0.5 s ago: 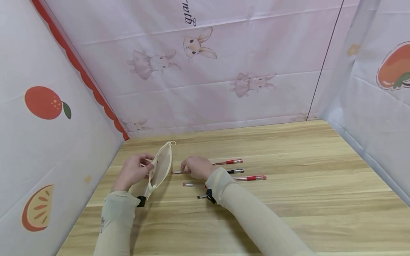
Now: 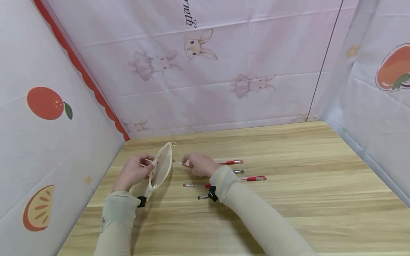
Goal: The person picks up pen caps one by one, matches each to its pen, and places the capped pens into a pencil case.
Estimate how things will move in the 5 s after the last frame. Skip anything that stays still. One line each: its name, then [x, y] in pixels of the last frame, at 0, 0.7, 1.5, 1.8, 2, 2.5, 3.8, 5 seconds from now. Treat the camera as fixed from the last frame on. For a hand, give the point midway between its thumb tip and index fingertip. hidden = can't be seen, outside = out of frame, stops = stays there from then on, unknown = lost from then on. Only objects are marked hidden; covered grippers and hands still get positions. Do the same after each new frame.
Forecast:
red capped pen: [189, 167] [190, 160] [177, 160] [173, 161] [171, 162] hidden hidden hidden
right hand: [185, 166] [183, 153] [174, 151] [171, 152] [168, 153] [163, 158] [186, 153] [221, 161]

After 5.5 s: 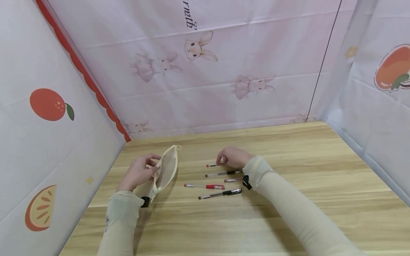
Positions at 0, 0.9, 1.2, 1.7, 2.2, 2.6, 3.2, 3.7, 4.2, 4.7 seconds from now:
red capped pen: [223, 164] [220, 156] [217, 154] [210, 156] [195, 159] [183, 162] [175, 165] [164, 173] [162, 174] hidden
right hand: [221, 162] [216, 155] [211, 152] [203, 151] [187, 151] [178, 155] [170, 160] [167, 161] [165, 162] [169, 162]

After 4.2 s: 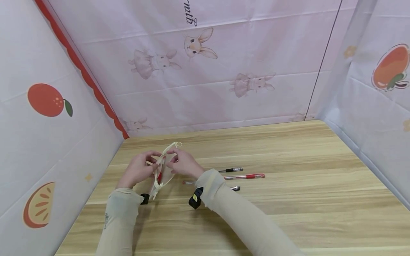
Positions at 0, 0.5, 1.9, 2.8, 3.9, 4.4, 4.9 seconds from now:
black capped pen: [225, 171] [225, 171] [225, 171] [221, 167] [222, 162] [217, 158] [207, 158]
right hand: [164, 159] [168, 159] [204, 162] [215, 167] [218, 164] [208, 157] [196, 156]

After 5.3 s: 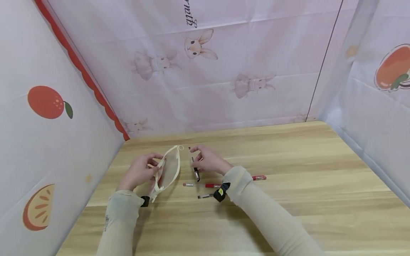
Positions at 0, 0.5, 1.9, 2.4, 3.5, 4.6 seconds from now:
black capped pen: [194, 164] [185, 166] [174, 166] [164, 172] stops
right hand: [188, 158] [180, 160] [172, 158] [168, 162] [188, 161] [223, 169]

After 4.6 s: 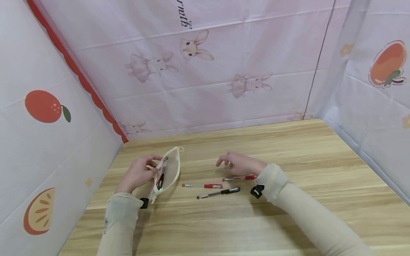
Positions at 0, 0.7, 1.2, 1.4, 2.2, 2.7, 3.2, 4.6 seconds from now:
red capped pen: [243, 178] [242, 178] [233, 170] [225, 167] [184, 169] [174, 170] [164, 174] hidden
right hand: [220, 169] [236, 178] [226, 168] [217, 163] [179, 164] [170, 165] [168, 163] [182, 174]

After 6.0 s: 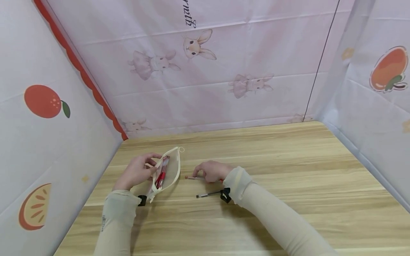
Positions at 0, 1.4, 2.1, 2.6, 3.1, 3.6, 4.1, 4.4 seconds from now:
red capped pen: [203, 178] [177, 167] [174, 167] [170, 169] [164, 170] hidden hidden hidden
right hand: [198, 177] [172, 164] [169, 165] [167, 165] [165, 165] [172, 164] [178, 167] [185, 171]

